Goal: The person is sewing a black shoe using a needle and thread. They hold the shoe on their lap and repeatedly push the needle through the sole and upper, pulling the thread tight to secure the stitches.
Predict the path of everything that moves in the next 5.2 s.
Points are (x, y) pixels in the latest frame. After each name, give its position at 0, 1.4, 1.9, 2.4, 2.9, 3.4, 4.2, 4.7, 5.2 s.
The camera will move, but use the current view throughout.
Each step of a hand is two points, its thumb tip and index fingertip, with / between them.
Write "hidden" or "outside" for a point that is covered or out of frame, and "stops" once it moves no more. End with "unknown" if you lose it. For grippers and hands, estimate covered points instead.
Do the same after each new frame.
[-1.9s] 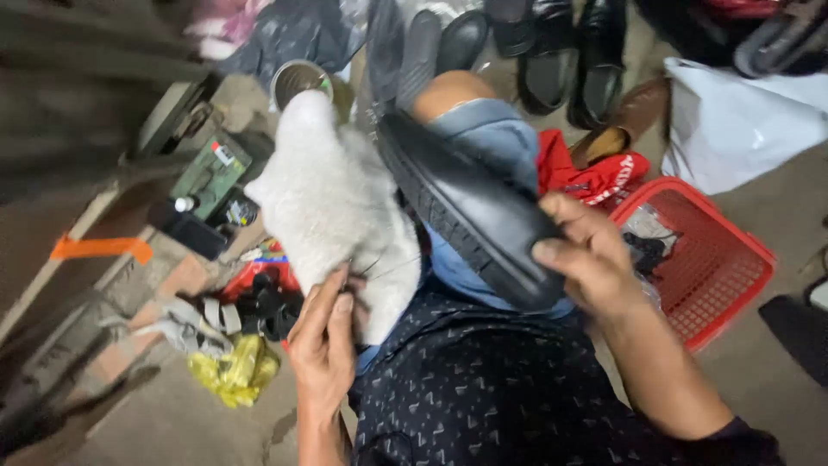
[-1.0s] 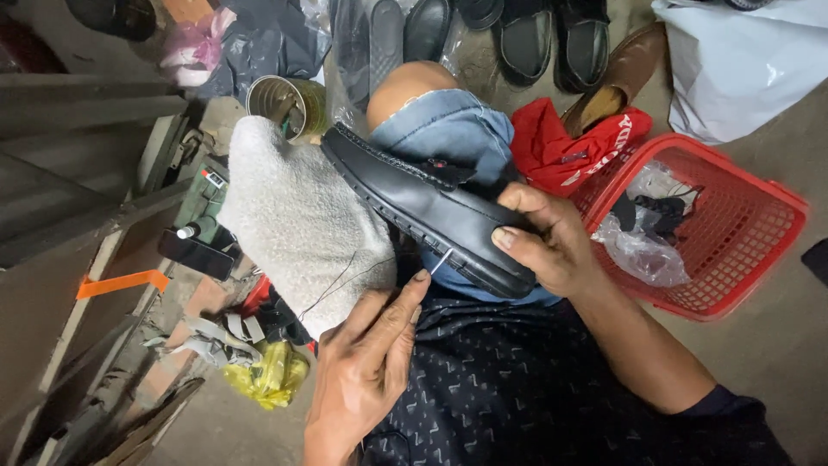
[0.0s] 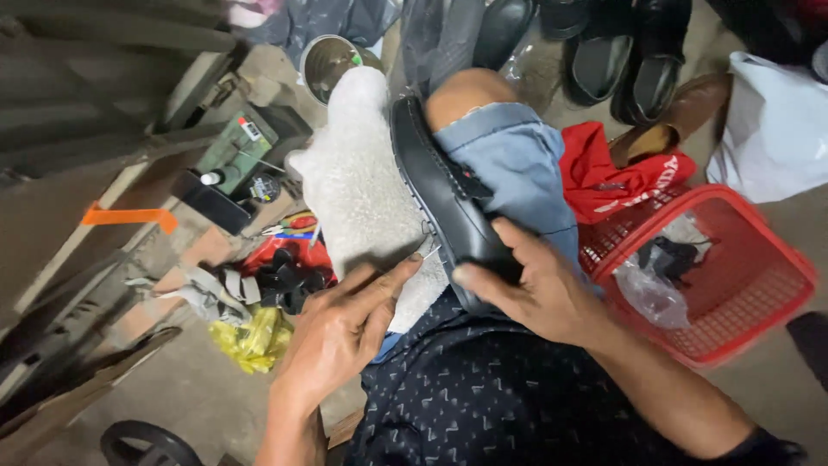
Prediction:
black leather loafer: (446, 201) (413, 192) (411, 188) (424, 188) (393, 178) (382, 191) (435, 192) stops
stitching awl needle: (427, 255) (366, 230) (377, 224) (388, 219) (363, 197) (341, 210) hidden hidden (367, 280)
black thread: (420, 239) hidden hidden (381, 276) (327, 259) (309, 261) (369, 247) (375, 230) (394, 260)
left hand: (388, 296)/(416, 259) (364, 237)/(378, 235) (357, 226)/(373, 211) (392, 222)/(387, 232) (356, 204)/(358, 210) (355, 238)/(345, 220) (307, 241)/(342, 257) (386, 241)/(395, 233) (398, 267)/(377, 250)
right hand: (459, 274)/(464, 257) (511, 229)/(492, 221) (478, 247)/(467, 249) (450, 219)/(432, 204) (395, 219)/(381, 184) (399, 202)/(378, 201) (537, 234)/(516, 228) (564, 202)/(533, 222) (510, 157)/(493, 160)

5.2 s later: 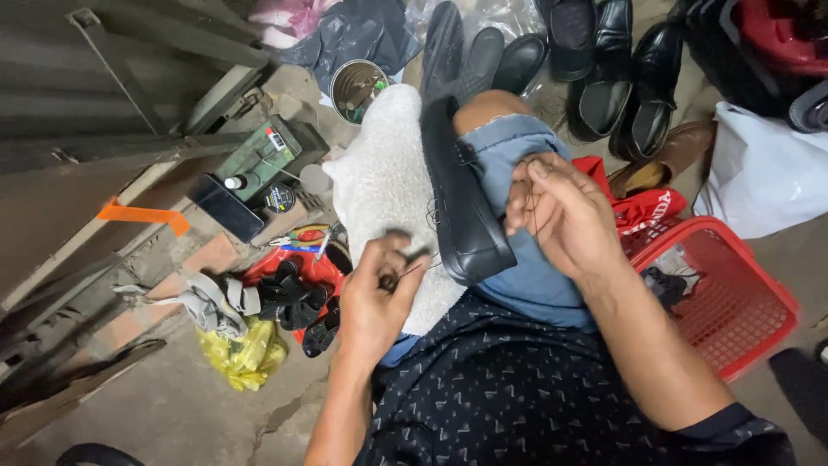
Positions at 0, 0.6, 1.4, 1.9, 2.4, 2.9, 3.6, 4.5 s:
black leather loafer: (463, 194) (463, 194) (463, 194) (463, 194) (472, 198) (463, 201) (464, 201) (480, 202)
stitching awl needle: (395, 277) (410, 276) (399, 255) (404, 263) (432, 243) hidden hidden (248, 283)
black thread: (431, 252) (424, 261) (439, 271) (438, 264) (440, 263) (442, 263) (395, 236) (411, 230)
left hand: (425, 266)/(406, 248) (416, 283)/(417, 294) (429, 235)/(403, 260) (420, 252)/(433, 245) (444, 235)/(447, 215) (397, 346)/(392, 346) (202, 347)/(193, 333) (263, 291)/(254, 283)
right hand: (535, 169)/(519, 171) (531, 175)/(515, 174) (723, 202)/(718, 216) (530, 231)/(518, 218) (508, 259)/(505, 251) (506, 246)/(501, 238) (503, 249)/(520, 257) (602, 185)/(595, 213)

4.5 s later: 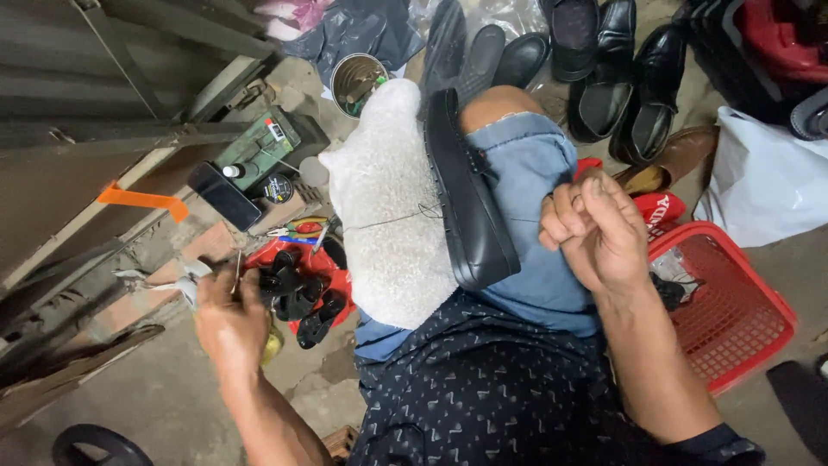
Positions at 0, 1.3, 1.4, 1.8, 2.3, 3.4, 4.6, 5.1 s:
black leather loafer: (468, 194) (468, 194) (468, 194) (497, 193) (501, 187) (464, 188) (389, 180) (443, 178)
stitching awl needle: (238, 269) (432, 246) (433, 252) (457, 225) (491, 253) (471, 249) hidden (404, 211)
black thread: (395, 220) (399, 235) (387, 238) (394, 231) (394, 231) (394, 231) (394, 231) (401, 245)
left hand: (252, 278)/(244, 270) (427, 256)/(439, 235) (430, 258)/(442, 241) (437, 262)/(444, 235) (458, 296)/(478, 262) (439, 282)/(465, 249) (334, 215)/(342, 216) (396, 219)/(401, 215)
right hand: (590, 182)/(582, 210) (564, 246)/(557, 226) (518, 276)/(522, 230) (533, 263)/(539, 255) (529, 272)/(539, 263) (485, 279)/(498, 275) (482, 223)/(469, 211) (592, 258)/(578, 257)

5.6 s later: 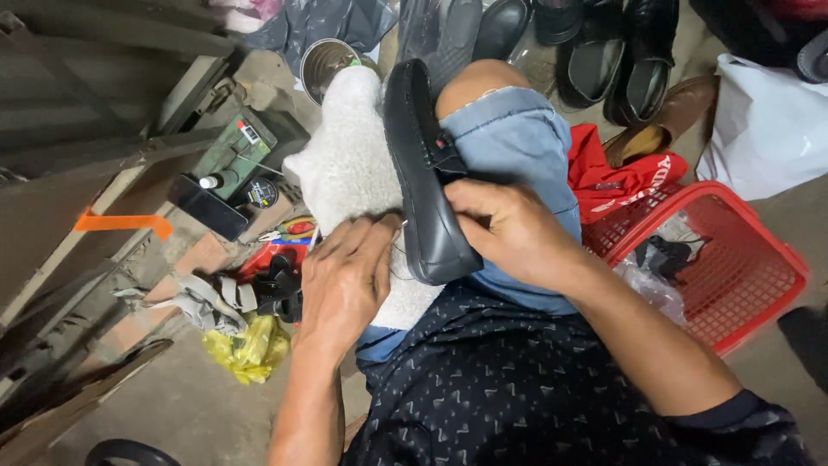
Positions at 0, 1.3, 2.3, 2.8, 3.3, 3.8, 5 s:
black leather loafer: (427, 175) (443, 171) (439, 174) (433, 171) (429, 178) (432, 198) (432, 198)
stitching awl needle: (401, 224) (379, 238) (397, 226) (373, 237) (334, 269) (319, 274) hidden
black thread: (395, 265) (395, 234) (401, 247) (393, 236) (383, 252) (395, 257) (386, 285)
left hand: (387, 233)/(400, 230) (417, 265)/(363, 261) (387, 254)/(395, 243) (412, 263)/(358, 245) (358, 286)/(338, 282) (361, 264)/(350, 265) (382, 342)/(378, 358)
right hand: (454, 217)/(429, 213) (466, 212)/(453, 226) (479, 227)/(463, 246) (471, 226)/(455, 237) (490, 223)/(470, 218) (583, 275)/(598, 303) (493, 207)/(471, 205)

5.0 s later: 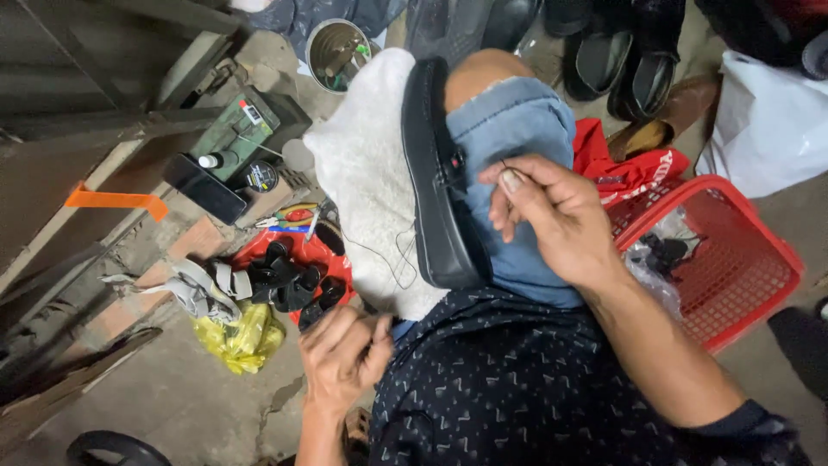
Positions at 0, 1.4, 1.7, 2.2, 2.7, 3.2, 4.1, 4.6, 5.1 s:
black leather loafer: (442, 177) (451, 129) (449, 133) (449, 133) (449, 133) (449, 133) (434, 135) (461, 140) (470, 142)
stitching awl needle: hidden (298, 335) (243, 380) (343, 250) (375, 228) (413, 217) (421, 210) (426, 206) (491, 200)
black thread: (395, 256) (388, 207) (407, 206) (379, 193) (404, 174) (386, 199) (399, 201) stops
left hand: (386, 319)/(382, 336) (332, 334)/(325, 347) (250, 381)/(253, 400) (370, 228)/(339, 188) (389, 215)/(403, 191) (422, 196)/(433, 185) unknown
right hand: (505, 180)/(482, 179) (461, 215)/(473, 209) (538, 204)/(546, 152) (651, 146)/(662, 138) (499, 178)/(494, 176) (623, 80)/(620, 111) (529, 202)/(516, 185) (549, 193)/(554, 172) (548, 204)/(551, 187)

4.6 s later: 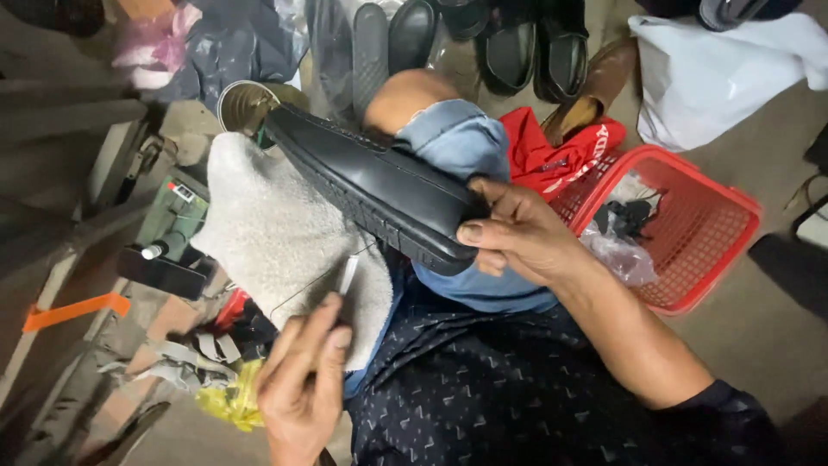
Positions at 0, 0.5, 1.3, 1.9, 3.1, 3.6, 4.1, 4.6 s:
black leather loafer: (382, 188) (391, 188) (394, 198) (379, 206) (342, 212) (352, 210) (364, 209) (365, 212)
stitching awl needle: (347, 278) (398, 268) (386, 279) (390, 276) (295, 276) (315, 273) (327, 278) (325, 283)
black thread: (317, 278) (317, 278) (317, 278) (317, 278) hidden hidden hidden (300, 279)
left hand: (343, 340)/(331, 304) (372, 328)/(380, 290) (365, 336)/(372, 295) (370, 322)/(382, 286) (287, 305)/(298, 282) (302, 296)/(315, 281) (321, 289)/(332, 288) (330, 297)/(337, 288)
right hand: (463, 235)/(465, 211) (464, 247)/(466, 226) (431, 273)/(442, 261) (409, 298)/(421, 283) (454, 210)/(456, 195) (453, 310)/(442, 311) (373, 251)/(351, 246) (393, 253)/(372, 245)

